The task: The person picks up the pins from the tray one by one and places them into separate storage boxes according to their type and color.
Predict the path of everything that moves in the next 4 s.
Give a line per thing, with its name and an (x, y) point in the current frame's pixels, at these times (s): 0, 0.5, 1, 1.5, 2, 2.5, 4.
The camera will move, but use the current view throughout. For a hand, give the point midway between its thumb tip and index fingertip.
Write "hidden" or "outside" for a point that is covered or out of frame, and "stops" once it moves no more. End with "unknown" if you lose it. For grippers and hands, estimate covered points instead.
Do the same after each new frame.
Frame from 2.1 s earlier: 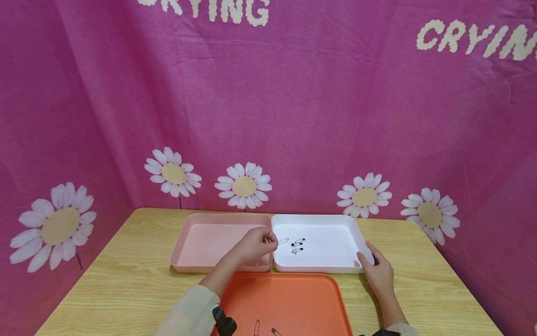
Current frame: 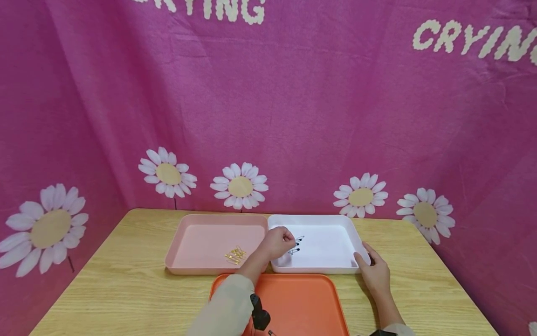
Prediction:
black safety pin: (300, 238) (304, 241) (308, 247) (305, 246) hidden hidden hidden
left hand: (296, 240) (300, 243) (302, 247) (299, 245) (302, 242) (296, 238) (269, 274)

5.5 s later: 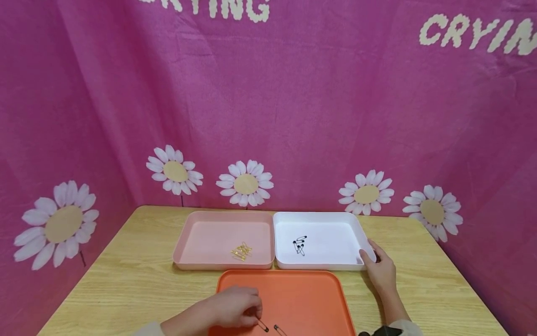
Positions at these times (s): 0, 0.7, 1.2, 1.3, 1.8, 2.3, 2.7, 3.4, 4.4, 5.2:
black safety pin: (263, 325) (265, 323) (268, 293) (269, 287) (279, 262) (288, 248) (295, 240) (303, 233) (304, 237) hidden
left hand: (261, 313) (262, 313) (264, 289) (265, 283) (272, 262) (282, 248) (290, 240) (299, 235) (303, 239) (303, 233)

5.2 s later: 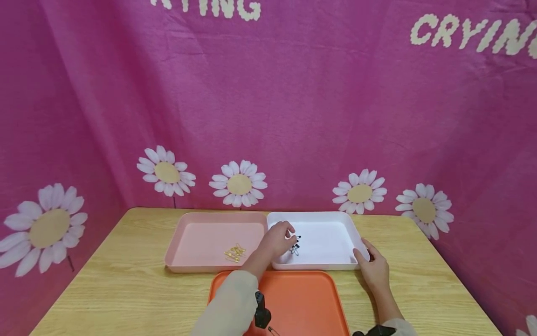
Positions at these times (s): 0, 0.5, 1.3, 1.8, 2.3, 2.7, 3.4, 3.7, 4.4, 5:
black safety pin: hidden hidden hidden hidden hidden hidden hidden hidden (258, 306) (263, 272)
left hand: (297, 233) (290, 237) (280, 250) (274, 273) (263, 316) (260, 333) outside outside (257, 300) (261, 270)

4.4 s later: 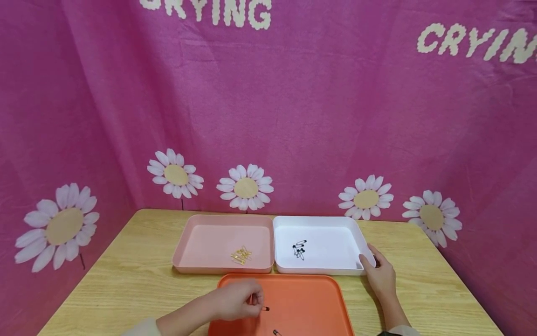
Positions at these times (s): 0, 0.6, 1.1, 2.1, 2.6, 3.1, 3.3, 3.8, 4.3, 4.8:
black safety pin: (264, 308) (269, 275) (276, 256) (296, 241) (297, 239) (300, 242) (301, 244) (303, 248) (308, 256) (308, 256)
left hand: (263, 302) (267, 272) (274, 255) (294, 241) (295, 239) (298, 242) (299, 241) (303, 242) (300, 240) (293, 250)

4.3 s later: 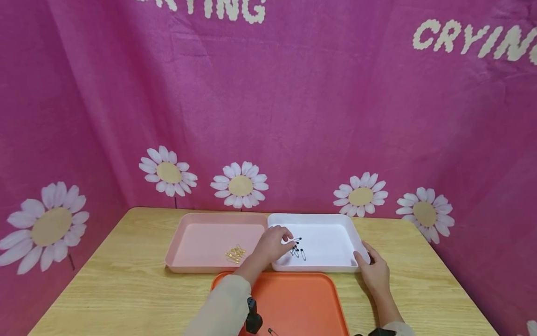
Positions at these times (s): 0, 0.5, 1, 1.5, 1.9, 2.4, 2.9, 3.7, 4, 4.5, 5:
black safety pin: (273, 332) (273, 332) (273, 332) (273, 332) (273, 332) (273, 332) (274, 334) (275, 334) (279, 312) (280, 275) (287, 258)
left hand: (295, 238) (288, 248) (281, 264) (277, 283) (274, 305) (271, 322) (274, 324) (274, 325) (273, 307) (275, 274) (282, 257)

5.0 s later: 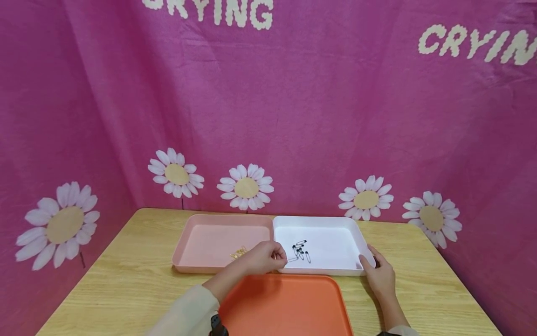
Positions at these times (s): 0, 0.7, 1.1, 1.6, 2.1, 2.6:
black safety pin: (292, 259) (301, 251) (307, 248) (309, 247) (307, 251) (308, 252)
left hand: (287, 259) (298, 248) (303, 249) (304, 248) (303, 247) (302, 244)

